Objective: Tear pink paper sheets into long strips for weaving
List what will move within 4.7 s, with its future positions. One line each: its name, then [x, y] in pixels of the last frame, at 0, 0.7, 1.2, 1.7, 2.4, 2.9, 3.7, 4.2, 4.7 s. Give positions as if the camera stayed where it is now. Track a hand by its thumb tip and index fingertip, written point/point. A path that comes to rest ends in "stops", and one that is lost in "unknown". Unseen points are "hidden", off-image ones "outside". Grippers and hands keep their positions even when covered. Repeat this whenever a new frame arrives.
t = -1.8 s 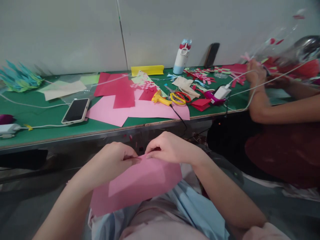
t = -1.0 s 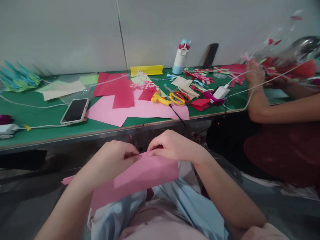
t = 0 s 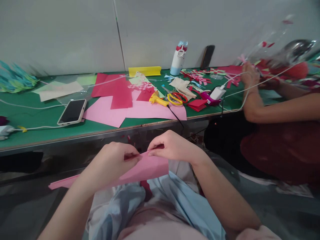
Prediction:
pink paper sheet with folded edge: [119, 178] [119, 178] [125, 180] [124, 180] [143, 167] [146, 169] [140, 175] [147, 166] [152, 168]
left hand: [138, 157]/[138, 163] [140, 156]/[137, 164] [144, 155]/[145, 163] [143, 154]/[144, 160] [144, 155]/[141, 163] [136, 157]/[136, 164] [131, 160]/[130, 166] [139, 154]/[138, 161] [139, 157]/[136, 165]
right hand: [150, 154]/[147, 155] [155, 151]/[151, 150] [154, 150]/[151, 152] [150, 148]/[148, 151] [160, 139]/[159, 142] [170, 131]/[169, 134] [166, 145]/[163, 146] [147, 149]/[144, 153] [153, 151]/[149, 155]

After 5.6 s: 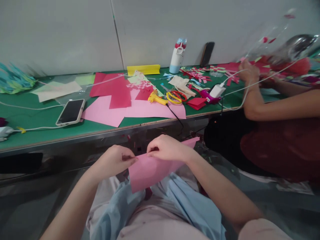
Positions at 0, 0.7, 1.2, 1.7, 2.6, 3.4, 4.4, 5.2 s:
pink paper sheet with folded edge: [161, 167] [153, 168] [139, 170] [133, 169] [145, 165] [140, 177] [156, 167] [161, 166]
left hand: [136, 158]/[132, 166] [127, 155]/[126, 161] [105, 156]/[107, 160] [109, 155]/[108, 159] [133, 148]/[135, 146] [132, 149]/[130, 151] [131, 151]/[132, 150] [130, 150]/[132, 149]
right hand: [151, 154]/[149, 157] [155, 150]/[152, 152] [173, 146]/[171, 147] [170, 134]/[168, 135] [135, 149]/[130, 135] [134, 153]/[128, 152] [137, 150]/[133, 152] [136, 148]/[133, 152]

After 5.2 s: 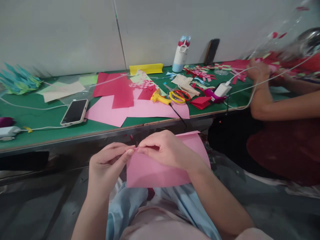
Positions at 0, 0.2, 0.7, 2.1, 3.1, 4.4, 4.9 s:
pink paper sheet with folded edge: [165, 168] [168, 168] [161, 163] [156, 174] [162, 173] [165, 173] [162, 173]
left hand: [133, 151]/[135, 150] [133, 151]/[134, 150] [128, 152]/[129, 151] [132, 150]/[129, 148] [133, 154]/[133, 151] [135, 159]/[136, 160] [134, 156]/[133, 158]
right hand: [139, 149]/[136, 153] [139, 149]/[137, 154] [139, 150]/[135, 152] [141, 147]/[139, 149] [141, 155]/[138, 152] stops

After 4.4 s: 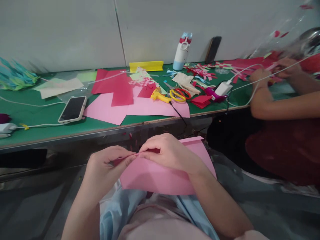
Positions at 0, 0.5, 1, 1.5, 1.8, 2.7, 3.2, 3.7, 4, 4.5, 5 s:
pink paper sheet with folded edge: [165, 172] [161, 171] [162, 169] [162, 173] [160, 175] [154, 177] [150, 179] [149, 149] [145, 147] [143, 153] [135, 162]
left hand: [134, 158]/[135, 159] [134, 154]/[133, 157] [138, 158]/[141, 161] [135, 159]/[137, 162] [134, 160]/[137, 163] [132, 161]/[135, 165] [124, 162]/[127, 164] [128, 152]/[131, 149] [121, 151]/[124, 146] [123, 160]/[124, 160] [128, 158]/[127, 165]
right hand: [141, 153]/[138, 157] [142, 153]/[138, 156] [146, 155]/[141, 157] [146, 156]/[143, 158] [145, 158]/[142, 161] [145, 160]/[144, 162] [152, 164]/[146, 158] [161, 144]/[158, 140] [171, 141]/[170, 140] [171, 144]/[171, 147] [154, 145]/[151, 140]

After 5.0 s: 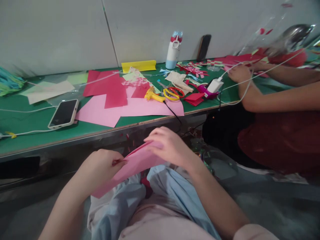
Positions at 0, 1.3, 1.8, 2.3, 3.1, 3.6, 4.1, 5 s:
pink paper sheet with folded edge: [131, 164] [143, 166] [142, 166] [140, 166] [136, 171] [134, 174] [131, 178] [125, 176]
left hand: [124, 160]/[123, 168] [128, 159]/[133, 161] stops
right hand: [149, 146]/[146, 141] [137, 154]/[137, 156] [138, 155]/[135, 158] [138, 154]/[137, 156] [140, 155]/[140, 156] [141, 153]/[140, 157] [148, 153]/[145, 155] [144, 152]/[142, 156]

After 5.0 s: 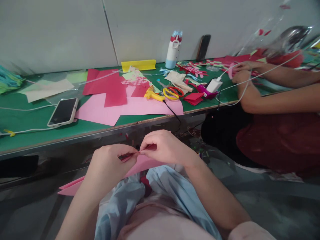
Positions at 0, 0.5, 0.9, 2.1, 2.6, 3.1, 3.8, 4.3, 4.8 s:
pink paper sheet with folded edge: [125, 173] [115, 170] [115, 173] [121, 172] [114, 188] [113, 185] [105, 178] [110, 180] [116, 187]
left hand: [134, 155]/[137, 156] [132, 155]/[135, 156] [137, 152]/[140, 154] [137, 154]/[139, 155] [139, 154]/[140, 157] [138, 155]/[140, 157] [134, 156]/[138, 156] [137, 155]/[140, 155] [142, 153]/[144, 154]
right hand: [144, 151]/[142, 154] [148, 150]/[145, 150] [146, 150]/[145, 152] [147, 151]/[146, 151] [147, 150]/[146, 152] [146, 150]/[145, 152] [146, 152]/[144, 153] [148, 152]/[146, 151] [149, 150]/[148, 149]

